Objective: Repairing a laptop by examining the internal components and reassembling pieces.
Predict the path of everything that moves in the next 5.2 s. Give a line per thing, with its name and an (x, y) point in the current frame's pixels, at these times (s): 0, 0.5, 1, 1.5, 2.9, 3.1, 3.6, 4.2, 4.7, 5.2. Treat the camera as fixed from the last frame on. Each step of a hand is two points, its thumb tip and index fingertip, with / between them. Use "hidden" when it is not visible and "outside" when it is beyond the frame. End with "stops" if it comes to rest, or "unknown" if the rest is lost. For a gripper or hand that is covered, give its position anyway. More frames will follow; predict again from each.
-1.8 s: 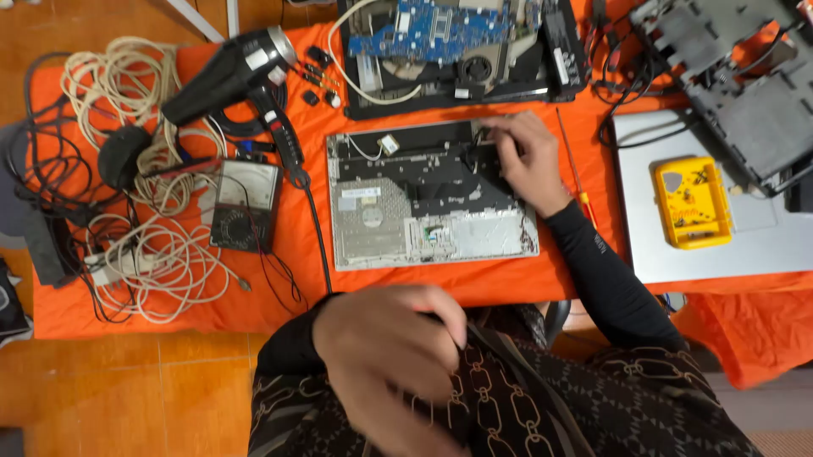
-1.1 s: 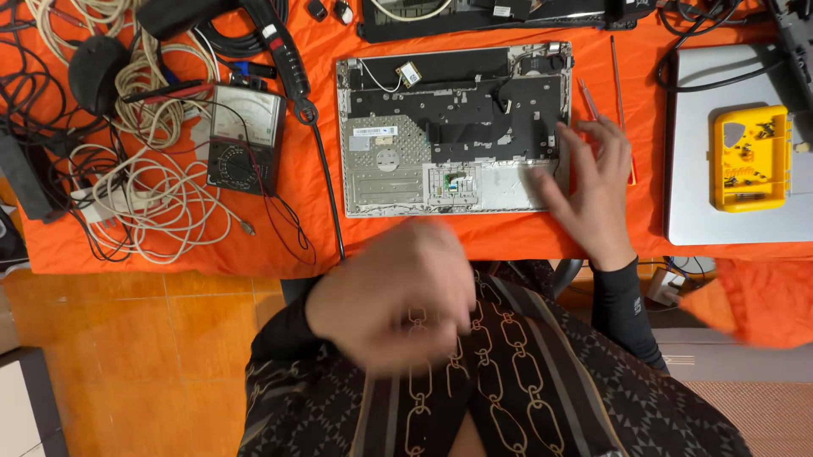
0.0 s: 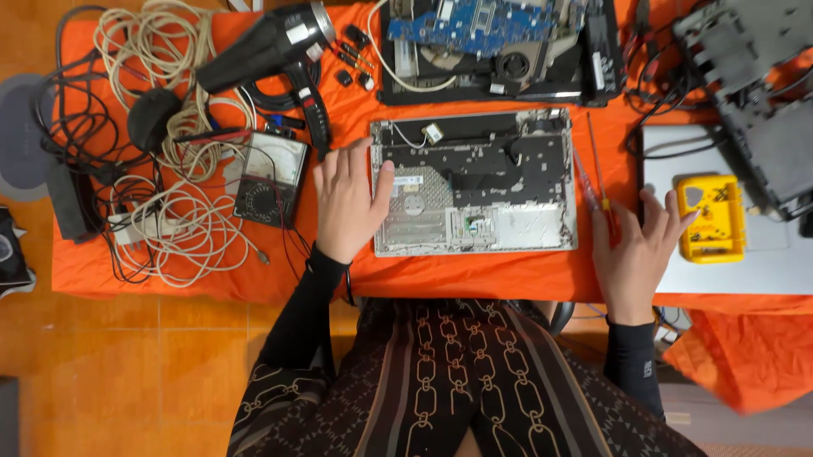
yellow and red screwdriver: (605, 201) (605, 201) (626, 199) (626, 200) (632, 185) (703, 116) outside outside outside outside
small blue circuit board: hidden outside outside outside hidden hidden outside outside outside (607, 0)
left hand: (387, 166)/(367, 142) (391, 107)/(379, 77) (382, 96)/(381, 85) (391, 101)/(382, 88) (387, 83)/(382, 72) (408, 79)/(396, 48) (460, 48)/outside (400, 86)/(370, 32) (389, 92)/(367, 47) (388, 95)/(369, 51)
right hand: (599, 215)/(613, 209) (595, 220)/(614, 207) (616, 221)/(621, 218) (633, 219)/(640, 218) (650, 186)/(643, 183) (671, 127)/(670, 114) outside (569, 5)/(590, 3) (576, 4)/outside outside

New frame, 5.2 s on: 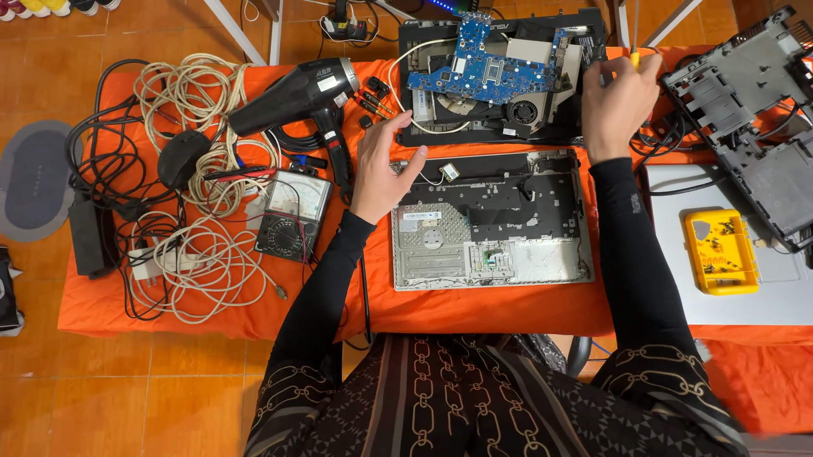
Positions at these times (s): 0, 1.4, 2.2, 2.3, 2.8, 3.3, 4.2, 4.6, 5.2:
yellow and red screwdriver: (635, 57) (522, 183) (524, 186) (525, 185) (532, 183) (531, 185) (533, 184) (538, 177) (520, 184)
small blue circuit board: (602, 76) (474, 197) (478, 192) (478, 191) (480, 191) (478, 192) (476, 195) (478, 190) (471, 192)
left hand: (422, 150)/(407, 114) (461, 204)/(458, 194) (460, 200)/(465, 187) (461, 200)/(465, 185) (459, 200)/(464, 184) (459, 200)/(462, 193) (456, 196)/(459, 192) (464, 203)/(465, 195) (460, 203)/(462, 196)
right hand: (599, 69)/(605, 72) (487, 210)/(492, 194) (485, 211)/(491, 185) (485, 210)/(492, 184) (485, 211)/(496, 184) (489, 207)/(497, 191) (491, 207)/(500, 195) (498, 200)/(504, 193) (485, 209)/(489, 205)

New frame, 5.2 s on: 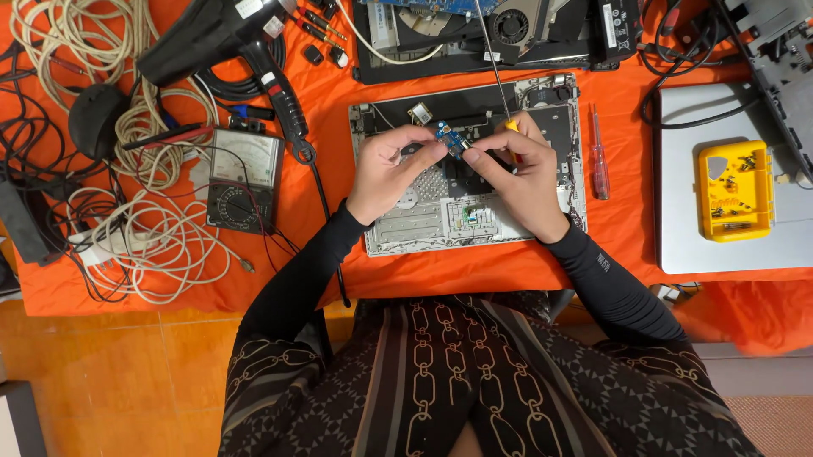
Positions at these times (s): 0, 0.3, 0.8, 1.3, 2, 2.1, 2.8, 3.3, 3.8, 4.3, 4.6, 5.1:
yellow and red screwdriver: (511, 123) (524, 123) (535, 134) (530, 144) (528, 140) (527, 140) (523, 142) (524, 142) (538, 141) (718, 114) (712, 110) outside
small blue circuit board: (451, 138) (398, 111) (361, 137) (362, 144) (363, 142) (364, 143) (364, 140) (365, 139) (361, 145) (360, 131) stops
left hand: (440, 151)/(443, 141) (384, 119)/(388, 100) (350, 132)/(352, 122) (358, 143)/(357, 142) (356, 141)/(355, 140) (356, 142)/(354, 141) (369, 151)/(348, 136) (374, 153)/(347, 136) (364, 143)/(347, 137) (354, 100)/(341, 89) (357, 99)/(347, 79) (369, 90)/(369, 69)
right hand: (468, 157)/(473, 152) (496, 142)/(485, 128) (513, 136)/(509, 106) (510, 141)/(501, 116) (504, 136)/(496, 114) (504, 136)/(495, 114) (500, 136)/(493, 124) (501, 136)/(494, 124) (509, 136)/(509, 122) (723, 77)/(694, 72) (718, 74)/(690, 75) outside

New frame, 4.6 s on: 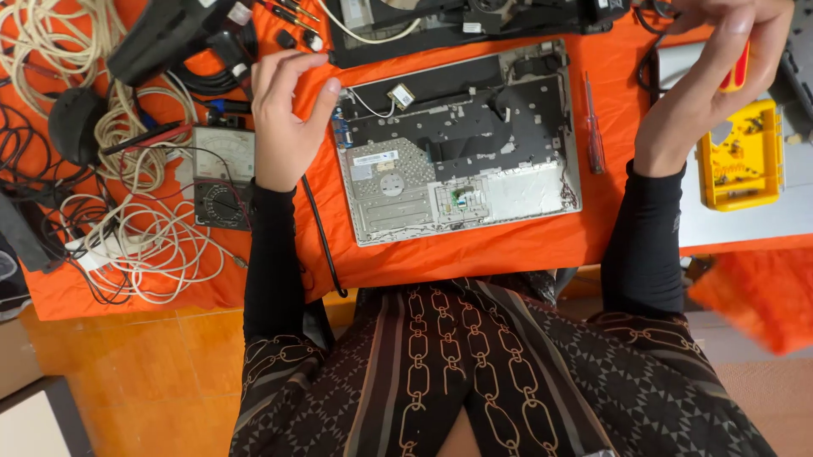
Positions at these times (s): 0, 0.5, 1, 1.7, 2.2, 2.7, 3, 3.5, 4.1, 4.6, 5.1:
yellow and red screwdriver: (736, 63) outside outside outside outside outside outside outside outside outside outside
left hand: (337, 84)/(323, 63) (349, 72)/(346, 49) (347, 61)/(338, 44) (351, 63)/(342, 43) (348, 61)/(340, 39) (353, 59)/(344, 40) (351, 61)/(344, 39) (354, 62)/(345, 39) (354, 64)/(345, 41) (355, 64)/(346, 44) (357, 67)/(350, 45)
right hand: (744, 20)/(711, 23) outside outside outside outside outside outside outside outside outside outside

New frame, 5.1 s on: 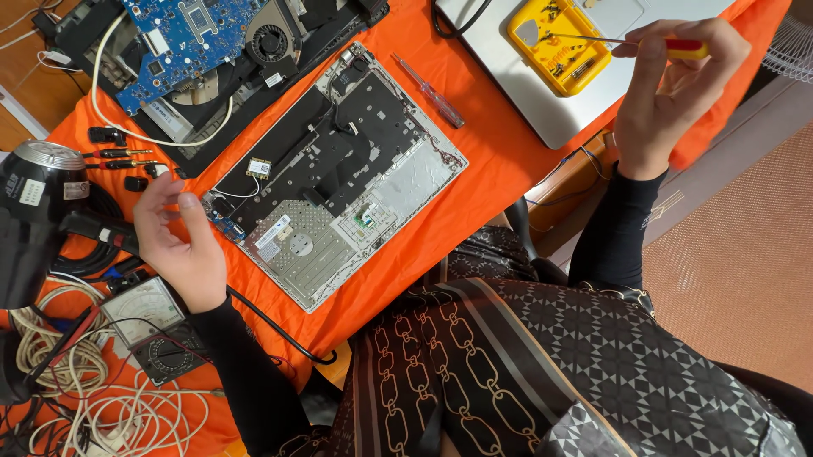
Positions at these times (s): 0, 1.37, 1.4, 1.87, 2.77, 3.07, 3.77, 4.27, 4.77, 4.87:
yellow and red screwdriver: (642, 44) (534, 79) (521, 85) (399, 155) (308, 158) (316, 141) (310, 142) (313, 137) stops
small blue circuit board: (227, 225) (227, 225) (227, 225) (225, 221) (253, 230) (245, 235) (232, 236) (217, 244) (209, 249) (209, 249)
left hand: (187, 195)/(172, 183) (207, 206)/(191, 190) (206, 207)/(191, 190) (217, 206)/(209, 194) (232, 219)/(228, 220) (241, 220)/(240, 222) (263, 239)/(250, 235) (217, 223)/(217, 225) (209, 225)/(211, 226) (210, 225)/(212, 227)
right hand: (650, 33)/(678, 38) (546, 72)/(559, 50) (532, 81)/(561, 50) (401, 150)/(430, 130) (302, 144)/(311, 129) (310, 123)/(319, 111) (304, 124)/(313, 112) (307, 120)/(316, 106) stops

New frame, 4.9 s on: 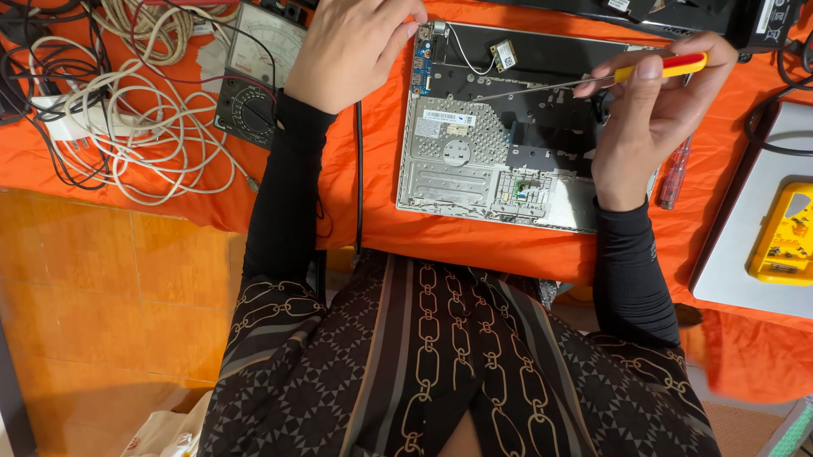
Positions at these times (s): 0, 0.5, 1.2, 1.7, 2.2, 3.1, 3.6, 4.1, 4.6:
yellow and red screwdriver: (620, 75) (623, 73) (625, 72) (618, 64) (603, 52) (595, 46) (591, 42) (588, 45) (573, 57)
left hand: (408, 23)/(406, 27) (407, 22)/(407, 23) (406, 17)/(404, 22) (394, 28)/(406, 6) (424, 61)/(411, 21) (430, 72)/(407, 35) (433, 72)/(413, 26) stops
right hand: (647, 60)/(669, 59) (651, 60)/(674, 56) (652, 56)/(676, 54) (649, 52)/(667, 50) (630, 43)/(649, 40) (620, 39)/(636, 43) (612, 34)/(631, 39) (611, 37)/(631, 41) (590, 51)/(614, 55)

